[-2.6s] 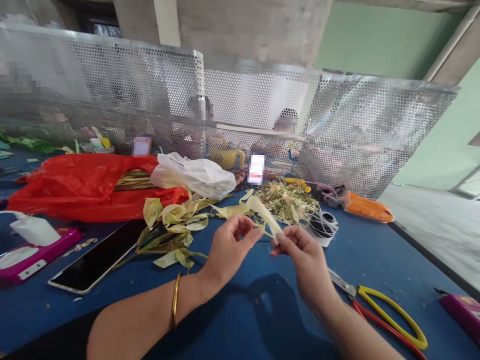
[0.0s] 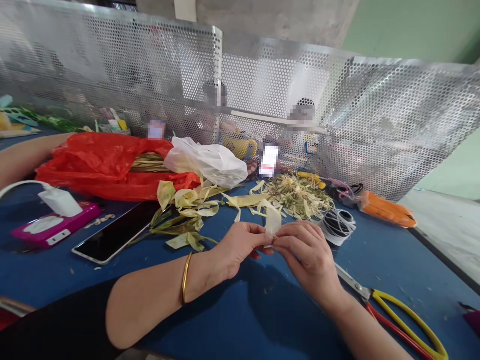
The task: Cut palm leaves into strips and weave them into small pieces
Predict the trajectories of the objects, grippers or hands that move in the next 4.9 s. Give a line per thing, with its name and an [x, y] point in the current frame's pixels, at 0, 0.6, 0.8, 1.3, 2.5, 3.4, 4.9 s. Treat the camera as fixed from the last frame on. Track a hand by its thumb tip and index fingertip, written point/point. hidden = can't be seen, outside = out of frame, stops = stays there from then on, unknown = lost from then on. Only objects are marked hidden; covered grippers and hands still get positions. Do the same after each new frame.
pale palm leaf strip: [272, 224] [277, 223] [277, 224] [275, 225] [277, 225] [282, 221] [275, 225]
right hand: [279, 243]/[272, 247] [280, 239]/[282, 248] [280, 241]/[282, 248] [284, 240]/[280, 239] [281, 238]/[283, 244] [283, 236]/[287, 241] [285, 238]/[279, 244]

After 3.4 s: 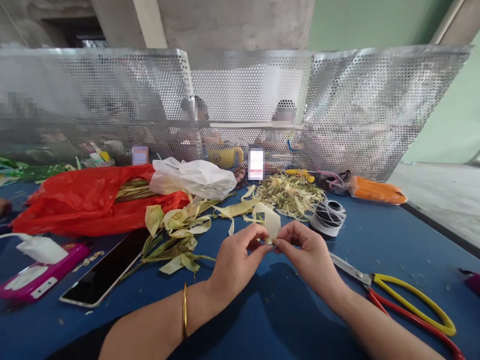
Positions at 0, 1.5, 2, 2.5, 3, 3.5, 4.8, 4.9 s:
pale palm leaf strip: [271, 224] [264, 229] [265, 228] [265, 228] [264, 228] [267, 230] stops

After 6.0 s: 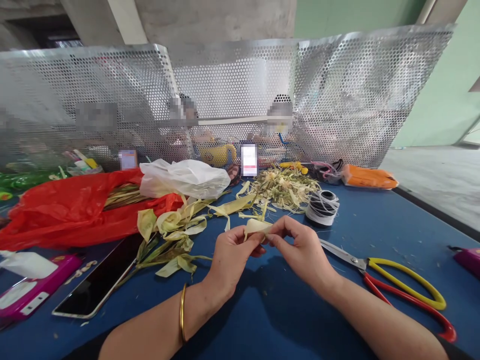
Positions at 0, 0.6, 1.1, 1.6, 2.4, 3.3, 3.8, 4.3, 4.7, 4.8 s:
pale palm leaf strip: [259, 227] [258, 231] [260, 231] [267, 234] [263, 229] [263, 230] [267, 228] [262, 230] [266, 231] [267, 231]
right hand: [272, 235]/[272, 239] [270, 235]/[265, 237] [270, 235]/[271, 239] [273, 236]/[272, 238] [270, 234]/[272, 238] [268, 235]/[270, 240] [270, 233]/[272, 237] [267, 234]/[268, 239] [270, 234]/[272, 236] [269, 232]/[272, 229]

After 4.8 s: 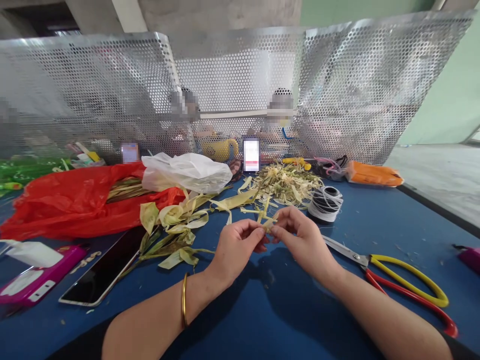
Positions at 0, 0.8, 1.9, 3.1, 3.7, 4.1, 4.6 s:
pale palm leaf strip: [269, 226] [266, 227] [268, 236] [261, 225] [269, 227] [271, 230] [268, 233]
left hand: [268, 229]/[269, 234] [263, 217]/[264, 228] [273, 234]/[269, 236] [261, 228]/[259, 229] [268, 230]/[268, 233] [268, 232]/[269, 237] [269, 232]/[269, 237]
right hand: [271, 227]/[275, 224] [265, 228]/[271, 233] [272, 230]/[272, 238] [270, 236]/[261, 236] [270, 229]/[274, 233] [268, 230]/[273, 223] [265, 235]/[271, 233]

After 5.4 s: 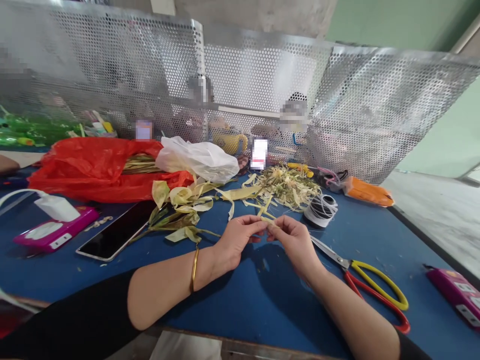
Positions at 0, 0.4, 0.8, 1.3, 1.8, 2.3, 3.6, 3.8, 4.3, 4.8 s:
pale palm leaf strip: [269, 224] [264, 222] [266, 222] [265, 219] [268, 223] [270, 225] [275, 238] [274, 239] [273, 240] [278, 240]
scissors with red and yellow handles: [359, 273] [359, 274] [359, 275] [322, 269] [302, 260] [302, 263] [316, 277] [315, 278] [317, 280] [320, 278]
left hand: [271, 224]/[267, 225] [267, 220]/[263, 222] [269, 220]/[265, 221] [269, 219]/[265, 221] [273, 227]/[269, 230] [272, 230]/[270, 231] [278, 244]/[281, 247] [279, 246]/[281, 249] [281, 250]/[281, 251] [281, 241]/[276, 240]
right hand: [266, 223]/[269, 230] [366, 275]/[353, 262] [381, 295]/[351, 262] [316, 289]/[309, 254] [290, 273]/[289, 245] [289, 273]/[289, 248] [305, 289]/[298, 262] [305, 291]/[297, 264] [306, 296]/[299, 264] [307, 290]/[304, 262]

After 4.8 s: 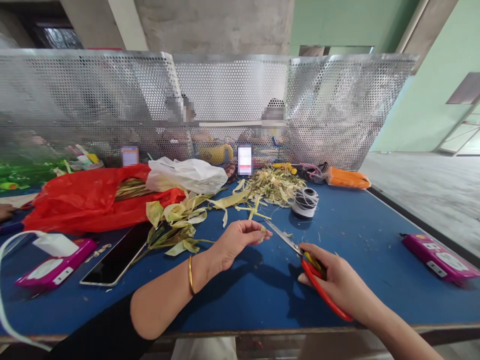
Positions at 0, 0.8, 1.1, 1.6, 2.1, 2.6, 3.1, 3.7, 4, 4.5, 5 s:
pale palm leaf strip: [267, 234] [262, 225] [261, 224] [261, 226] [260, 225] [260, 229] [268, 216] [274, 211] [271, 217] [267, 219] [262, 226]
scissors with red and yellow handles: [307, 260] [294, 259] [291, 256] [290, 257] [308, 270] [300, 264] stops
cross-shaped woven leaf piece: [253, 211] [253, 211] [253, 211] [253, 211] [253, 211] [253, 211] [253, 210] [255, 212] [259, 227] [260, 230] [262, 231]
left hand: [268, 234]/[265, 235] [261, 226]/[258, 224] [259, 225]/[258, 223] [259, 225]/[258, 224] [260, 224]/[258, 224] [263, 228]/[261, 228] [248, 204]/[249, 203] [261, 210]/[259, 210] [258, 222]/[262, 221] [260, 225]/[262, 226] [262, 223]/[265, 226]
right hand: [297, 273]/[294, 250] [286, 269]/[286, 245] [283, 265]/[283, 244] [282, 265]/[283, 247] [310, 274]/[300, 257] [257, 230]/[262, 232] [270, 216]/[274, 222] [280, 209]/[280, 216] [274, 214]/[276, 222] [270, 217]/[273, 223] [266, 222]/[268, 229]

